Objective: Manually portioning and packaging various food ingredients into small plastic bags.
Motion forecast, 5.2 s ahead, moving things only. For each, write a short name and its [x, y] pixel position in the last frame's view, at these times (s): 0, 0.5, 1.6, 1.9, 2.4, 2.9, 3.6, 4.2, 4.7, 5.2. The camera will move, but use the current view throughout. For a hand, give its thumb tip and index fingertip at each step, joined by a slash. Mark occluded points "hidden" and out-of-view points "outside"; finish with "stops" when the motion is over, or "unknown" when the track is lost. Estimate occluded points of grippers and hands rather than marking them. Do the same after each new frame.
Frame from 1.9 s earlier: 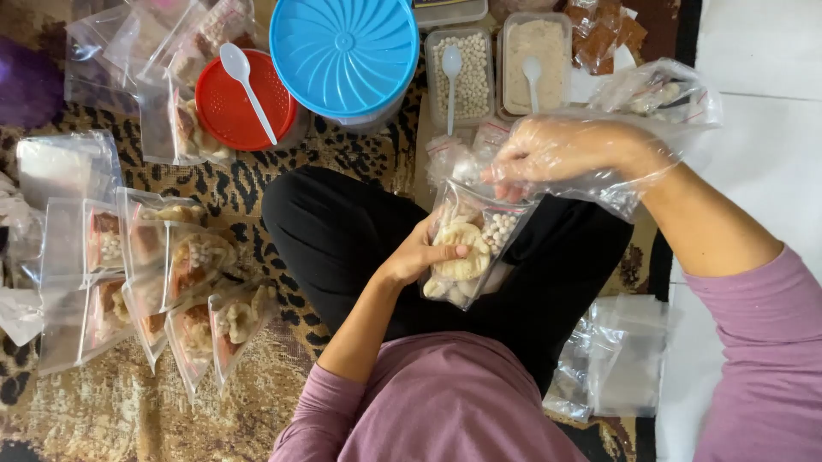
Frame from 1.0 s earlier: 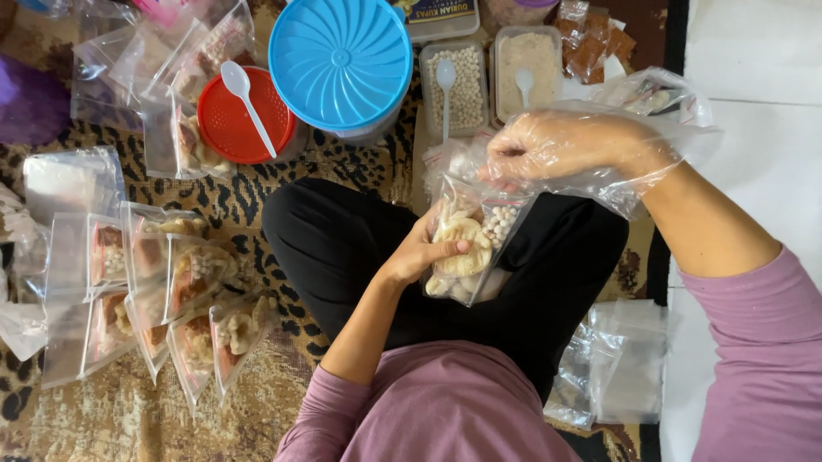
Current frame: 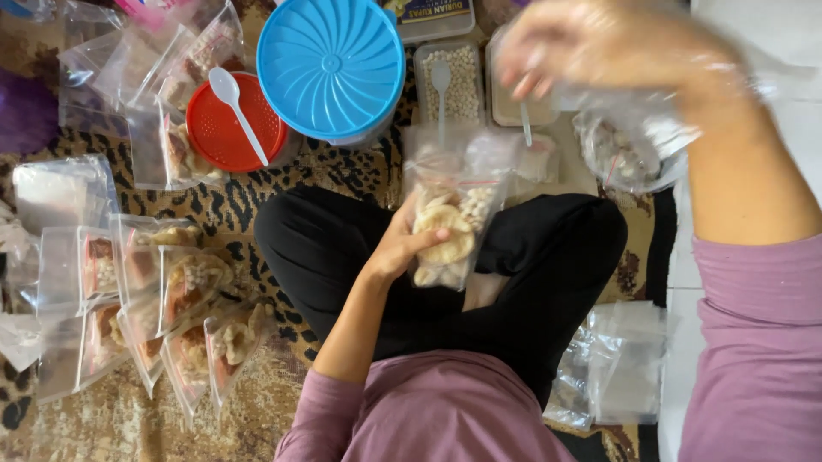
clear zip pouch of food ingredients: [453, 216] [429, 200] [459, 143] [453, 193] [440, 243] [452, 253] stops
small sachet of red chili powder: hidden [616, 54] [623, 1] [581, 27] [496, 114] [474, 154] [461, 229] [460, 230] stops
left hand: [449, 232]/[451, 195] [435, 212]/[433, 186] [465, 162]/[465, 133] [456, 219]/[458, 181] [443, 273]/[442, 222] [454, 283]/[455, 232] [453, 272]/[462, 232] [452, 252]/[459, 213] [443, 235]/[455, 206] [425, 233]/[447, 201]
right hand: [512, 53]/[506, 78] [617, 50]/[616, 54] [629, 9]/outside [599, 25]/[604, 14] [520, 113]/[536, 107] [492, 138]/[488, 120] [454, 199]/[447, 206] [456, 221]/[456, 213] [462, 214]/[465, 203] [454, 209]/[472, 201]

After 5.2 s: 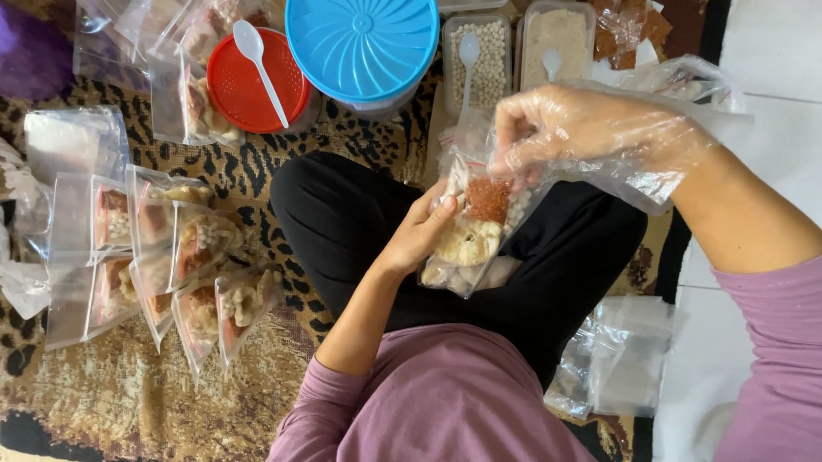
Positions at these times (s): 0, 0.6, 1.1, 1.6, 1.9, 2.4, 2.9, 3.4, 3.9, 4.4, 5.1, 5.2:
clear zip pouch of food ingredients: [478, 223] [482, 227] [487, 225] [485, 219] [486, 220] [493, 211] [493, 215] [484, 203] [489, 219] [487, 217] [481, 230] [478, 231]
small sachet of red chili powder: [487, 196] [492, 206] [498, 208] [492, 206] [491, 207] [487, 216] [491, 216] [487, 207] [489, 224] [487, 225] [484, 234] [481, 238]
left hand: [453, 198]/[475, 170] [447, 199]/[465, 169] [454, 195]/[471, 166] [451, 191]/[469, 162] [452, 190]/[472, 158] [443, 194]/[465, 160] [447, 189]/[467, 155] [450, 185]/[473, 149] [512, 198]/[515, 176] [496, 202]/[506, 172] [459, 164]/[508, 179] [470, 166]/[519, 162]
right hand: [489, 172]/[507, 167] [493, 165]/[518, 177] [507, 179]/[513, 207] [508, 165]/[502, 191] [532, 144]/[514, 165] [613, 197]/[638, 152] [546, 173]/[554, 179] [534, 179]/[551, 166] [523, 189]/[537, 178] [531, 181]/[545, 170] [510, 209]/[484, 206] [515, 214]/[477, 213]

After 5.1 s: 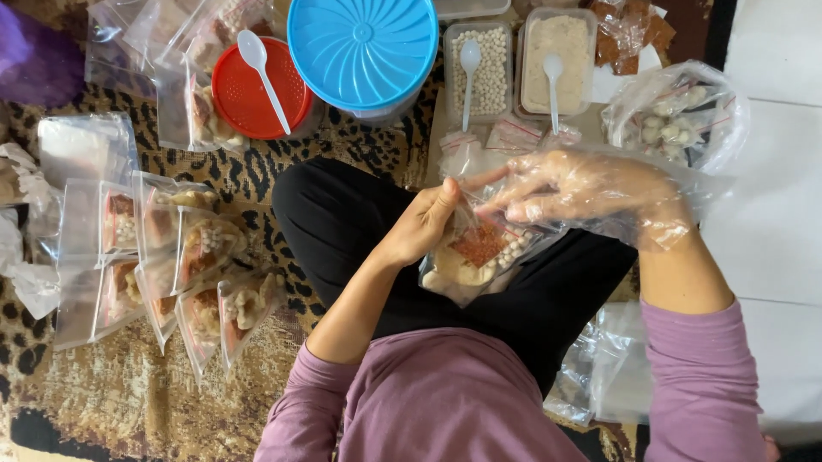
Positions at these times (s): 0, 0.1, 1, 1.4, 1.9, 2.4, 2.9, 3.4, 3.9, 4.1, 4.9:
small sachet of red chili powder: [479, 243] [476, 247] [477, 239] [477, 243] [477, 249] [476, 255] [476, 256] [474, 256] [476, 254] [475, 253] [459, 248]
left hand: [455, 174]/[504, 189] [464, 176]/[515, 172] [480, 188]/[499, 194] [476, 191]/[489, 193] [478, 202]/[484, 206] [487, 213]/[487, 206] [490, 215]/[486, 209] [492, 215]/[486, 209] [470, 207]/[468, 207] [481, 205]/[478, 203] [434, 190]/[436, 196]
right hand: [504, 219]/[480, 215] [510, 223]/[473, 222] [526, 192]/[527, 206] [523, 197]/[519, 212] [500, 203]/[506, 216] [502, 210]/[509, 216] [492, 212]/[498, 216] [493, 220]/[500, 224] [497, 213]/[501, 219] [495, 213]/[500, 217] [496, 217]/[493, 216]

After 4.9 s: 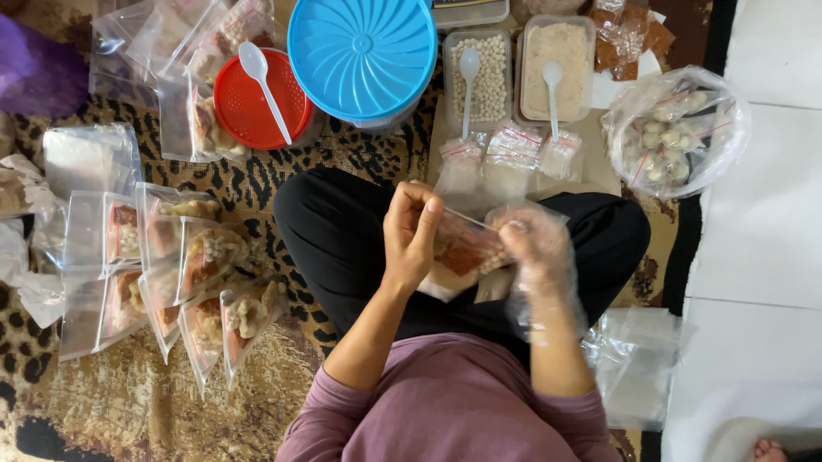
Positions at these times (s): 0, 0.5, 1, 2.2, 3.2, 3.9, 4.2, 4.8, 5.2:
clear zip pouch of food ingredients: [464, 245] [451, 249] [451, 231] [492, 226] [328, 280] [99, 108] [144, 100] [144, 92] [150, 101]
small sachet of red chili powder: [461, 255] [457, 256] [448, 244] [480, 214] [324, 289] [94, 110] [146, 102] [147, 98] [154, 106]
left hand: [435, 198]/[437, 204] [453, 202]/[454, 208] [427, 177]/[428, 186] [473, 233]/[471, 234] [276, 287]/[277, 281] [44, 121]/[47, 115] [119, 117]/[123, 120] [103, 96]/[116, 117] [135, 110]/[116, 92]
right hand: [497, 224]/[494, 223] [465, 219]/[463, 216] [510, 232]/[510, 232] [483, 204]/[518, 196] [341, 254]/[324, 247] [447, 180]/[439, 180] [455, 180]/[444, 178] [459, 188]/[450, 182] [456, 190]/[448, 183]

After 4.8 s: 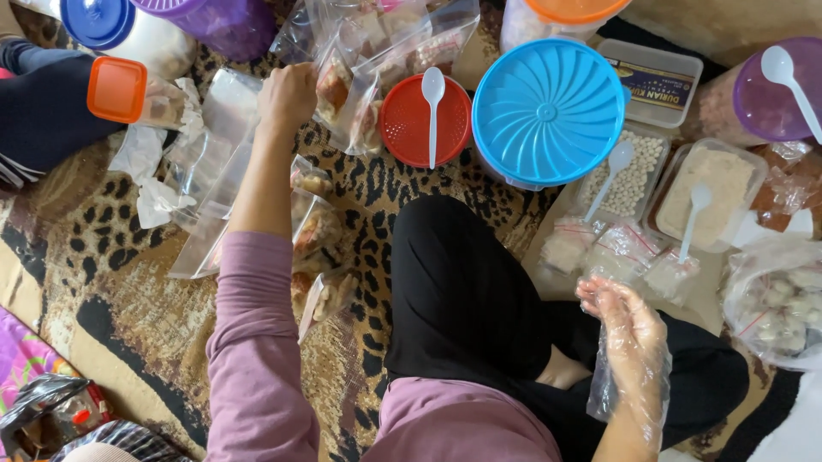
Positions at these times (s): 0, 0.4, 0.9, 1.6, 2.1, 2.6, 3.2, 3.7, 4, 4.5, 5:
small empty clear zip bag: hidden hidden hidden [622, 245] [589, 244] [600, 252] [642, 370] [642, 389] [629, 367] [626, 357] [633, 366]
left hand: [303, 73]/[306, 94] [323, 94]/[312, 72] [340, 90]/[311, 62] [536, 239]/[522, 238] [558, 248]/[567, 232] [565, 239]/[569, 231] [606, 353]/[609, 348] [599, 376]/[597, 373] [606, 369]/[605, 364] [608, 375]/[609, 376] [620, 378]/[648, 369]
right hand: [606, 294]/[593, 281] [601, 293]/[590, 279] [606, 296]/[593, 286] [658, 305]/[651, 292] [600, 241]/[611, 237] [616, 257]/[618, 262] [626, 355]/[632, 347] [631, 370]/[648, 371] [605, 381]/[613, 370] [632, 362]/[626, 366] [616, 377]/[608, 352]

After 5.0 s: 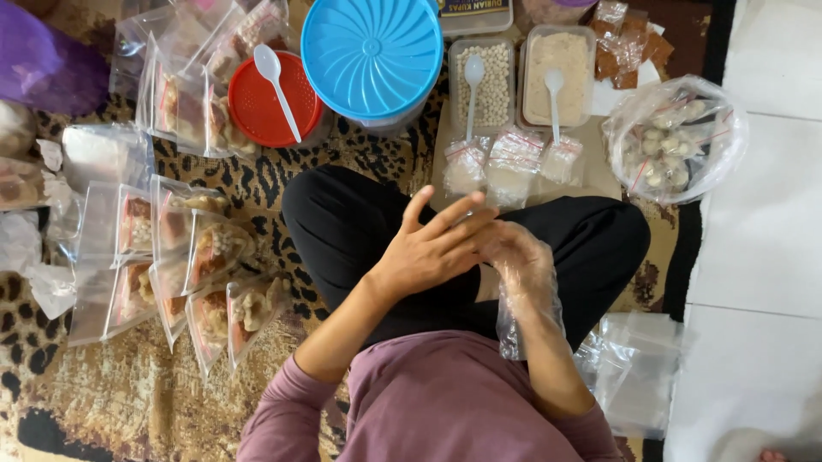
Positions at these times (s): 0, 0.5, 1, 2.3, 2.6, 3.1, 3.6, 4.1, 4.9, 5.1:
small empty clear zip bag: [480, 226] [483, 234] [469, 157] [451, 121] [454, 127] [459, 135] [463, 143] [465, 119] stops
clear rectangular container lid: [482, 85] [482, 85] [482, 85] [471, 18] [376, 48] [375, 49] [375, 56] stops
white plastic spoon: [473, 90] [473, 90] [473, 90] [471, 13] [383, 32] [378, 40] [524, 31] [490, 65] [499, 112] [504, 114]
left hand: [486, 246]/[502, 226] [497, 252]/[500, 217] [482, 187]/[477, 152] [471, 150]/[463, 114] [467, 157]/[461, 129] [466, 158]/[460, 128] [468, 153]/[460, 125] [470, 131]/[460, 104] [466, 125]/[452, 96] [466, 121]/[453, 90]
right hand: [493, 251]/[487, 234] [478, 228]/[484, 238] [486, 167]/[486, 182] [462, 73]/[459, 75] [382, 75]/[394, 84] [384, 102]/[385, 86] [551, 10]/[566, 16] [472, 84]/[477, 84] [517, 120]/[512, 112] [524, 126]/[519, 117]

